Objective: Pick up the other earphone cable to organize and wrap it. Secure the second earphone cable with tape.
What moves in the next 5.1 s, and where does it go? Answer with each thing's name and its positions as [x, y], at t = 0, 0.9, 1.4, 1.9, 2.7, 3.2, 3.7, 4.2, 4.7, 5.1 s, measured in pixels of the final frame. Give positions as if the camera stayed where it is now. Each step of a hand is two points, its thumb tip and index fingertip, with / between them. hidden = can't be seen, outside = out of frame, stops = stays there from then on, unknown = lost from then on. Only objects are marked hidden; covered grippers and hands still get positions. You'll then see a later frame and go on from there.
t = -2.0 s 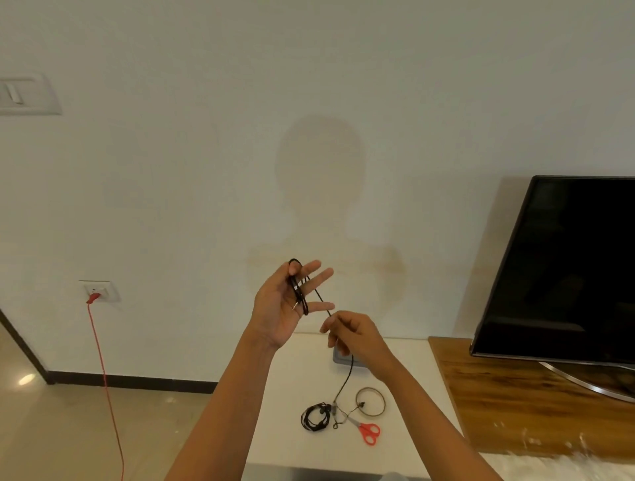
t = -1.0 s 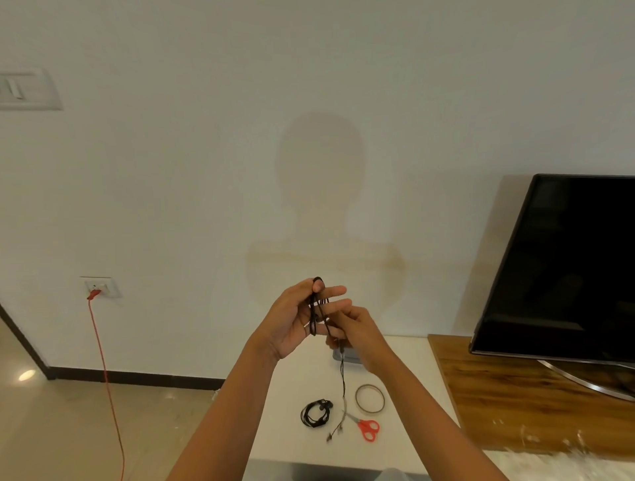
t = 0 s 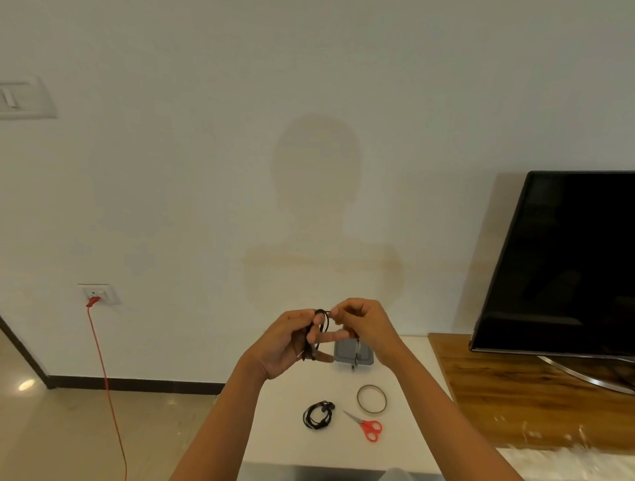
black earphone cable: [316, 332] [300, 311] [291, 297] [306, 322] [314, 331] [315, 328] [317, 338] [330, 362] [334, 374] [331, 380]
left hand: [316, 312]/[321, 328] [296, 287]/[300, 297] [281, 273]/[293, 281] [303, 305]/[312, 318] [307, 308]/[305, 323] [305, 307]/[304, 322] [306, 324]/[312, 337] [325, 335]/[331, 356] [326, 364]/[325, 366] [322, 362]/[328, 374]
right hand: [330, 311]/[329, 317] [333, 323]/[332, 324] [330, 329]/[322, 343] [333, 340]/[327, 343] [328, 325]/[320, 328] [323, 329]/[315, 332] [331, 333]/[327, 343] [336, 345]/[336, 358] [353, 369]/[352, 381] [364, 407]/[366, 408]

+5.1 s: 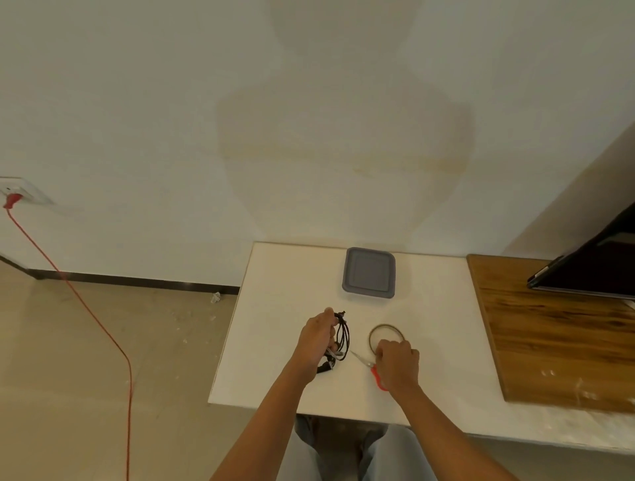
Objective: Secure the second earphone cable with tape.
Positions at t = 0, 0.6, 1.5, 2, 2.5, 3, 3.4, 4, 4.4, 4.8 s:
black earphone cable: [339, 337] [327, 298] [274, 390] [332, 437] [354, 465] [296, 429] [310, 425] [305, 403] [311, 396] [317, 415]
roll of tape: [386, 340] [360, 337] outside outside outside outside outside outside outside outside
left hand: [327, 311]/[336, 329] [344, 287]/[342, 301] [299, 357]/[315, 377] [269, 306]/[350, 353] [300, 331]/[367, 404] [345, 420]/[348, 427] [284, 327]/[332, 382] [306, 327]/[337, 359] [289, 317]/[330, 365] [300, 323]/[340, 364]
right hand: [377, 350]/[379, 349] [383, 328]/[366, 339] [404, 412]/[332, 448] [446, 466]/outside outside [429, 444]/outside [435, 434]/outside [431, 434]/outside [427, 444]/outside [444, 432]/outside

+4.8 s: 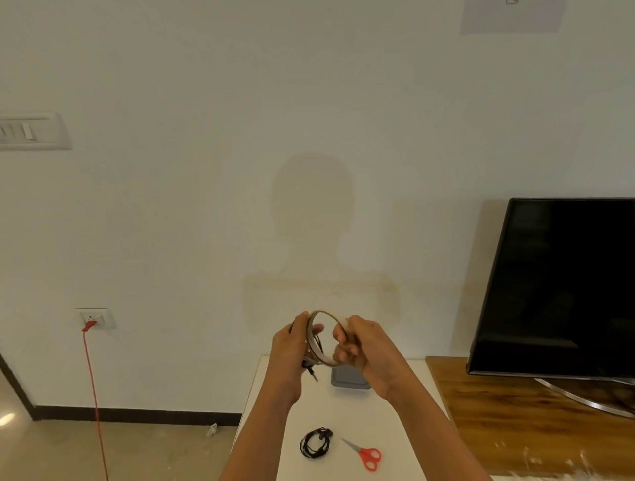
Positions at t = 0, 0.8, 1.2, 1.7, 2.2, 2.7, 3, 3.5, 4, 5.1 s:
black earphone cable: [314, 349] [306, 320] [301, 317] stops
left hand: [307, 312]/[320, 329] [316, 299]/[320, 319] [323, 303]/[317, 323] [322, 302]/[316, 320] [323, 305]/[314, 321] [322, 303]/[312, 323] [323, 305]/[311, 326] [323, 303]/[306, 323] [325, 305]/[307, 326] [327, 307]/[308, 326]

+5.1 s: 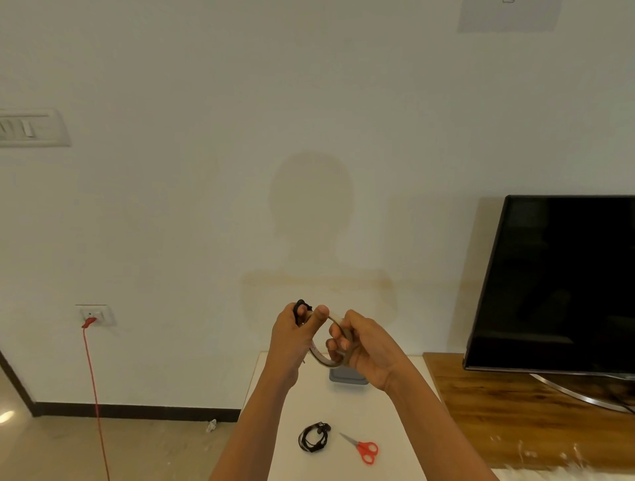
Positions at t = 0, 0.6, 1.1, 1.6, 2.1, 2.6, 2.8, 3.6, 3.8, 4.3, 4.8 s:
black earphone cable: [300, 311] [299, 314] [300, 312] [301, 312] [295, 313] [301, 325] [303, 328] [317, 339] [318, 339] [317, 340] [312, 325]
roll of tape: [330, 340] [331, 342] [331, 341] [332, 339] [328, 324] [332, 329] [336, 330] [346, 343] [347, 343] [349, 345] [343, 321]
left hand: [325, 302]/[306, 320] [324, 303]/[307, 322] [326, 302]/[309, 320] [326, 302]/[311, 320] [308, 288]/[310, 310] [311, 292]/[314, 312] [316, 297]/[317, 320] [336, 337]/[332, 341] [332, 330]/[335, 341] [329, 337]/[326, 340] [335, 325]/[325, 334]
right hand: [341, 326]/[343, 338] [343, 331]/[339, 341] [344, 330]/[342, 340] [343, 332]/[338, 343] [337, 315]/[335, 306] [340, 316]/[338, 307] [343, 312]/[338, 306] [337, 327]/[343, 325] [340, 328]/[343, 323] [334, 338]/[351, 328] [347, 310]/[356, 309]

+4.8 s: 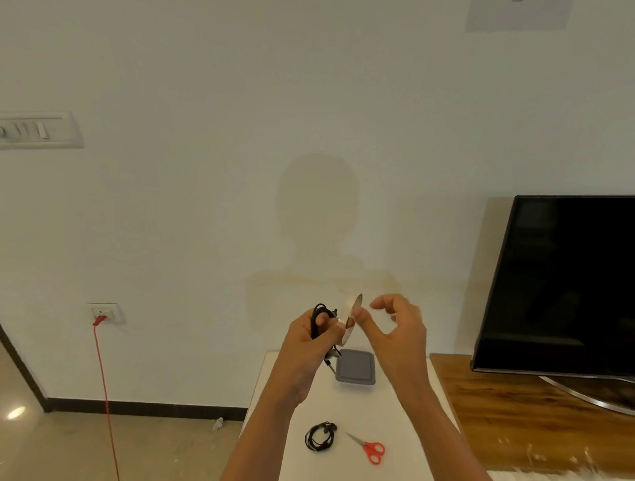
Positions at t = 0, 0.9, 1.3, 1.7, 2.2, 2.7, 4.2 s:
black earphone cable: [320, 323] [309, 338] [307, 335] stops
roll of tape: [351, 319] [336, 344] [334, 343] [334, 342] [333, 340] [334, 341] [332, 335]
left hand: [343, 323]/[333, 332] [329, 316]/[322, 332] [328, 313]/[320, 325] [327, 310]/[323, 324] [328, 309]/[322, 325] [330, 312]/[320, 325] [323, 306]/[327, 322]
right hand: [355, 308]/[364, 307] [335, 338]/[327, 340] [336, 334]/[325, 337] [336, 333]/[323, 333] [332, 333]/[323, 329] [335, 337]/[325, 333] [338, 340]/[326, 337]

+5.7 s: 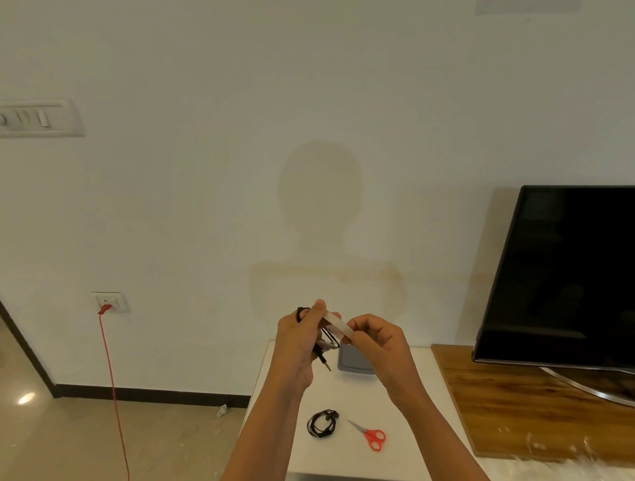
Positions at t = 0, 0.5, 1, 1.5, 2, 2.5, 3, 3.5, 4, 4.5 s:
black earphone cable: [317, 332] [321, 329] [320, 332] [319, 329] [322, 336] [321, 334] [316, 328] [318, 330] [316, 337] [312, 350]
roll of tape: [336, 328] [344, 332] [341, 327] [339, 329] [342, 332] [343, 334] [342, 332] [346, 342] [350, 359] [352, 374]
left hand: [322, 300]/[332, 314] [336, 304]/[339, 325] [329, 301]/[335, 314] [332, 301]/[334, 318] [334, 301]/[344, 323] [335, 305]/[340, 318] [331, 300]/[340, 315] [336, 312]/[341, 328] [333, 322]/[331, 348] [332, 331]/[333, 359]
right hand: [351, 334]/[341, 333] [345, 324]/[346, 335] [352, 332]/[345, 334] [340, 318]/[339, 335] [352, 330]/[348, 339] [354, 333]/[343, 337] [355, 334]/[343, 337] [350, 335]/[343, 349] [351, 344]/[346, 373] [356, 361]/[342, 384]

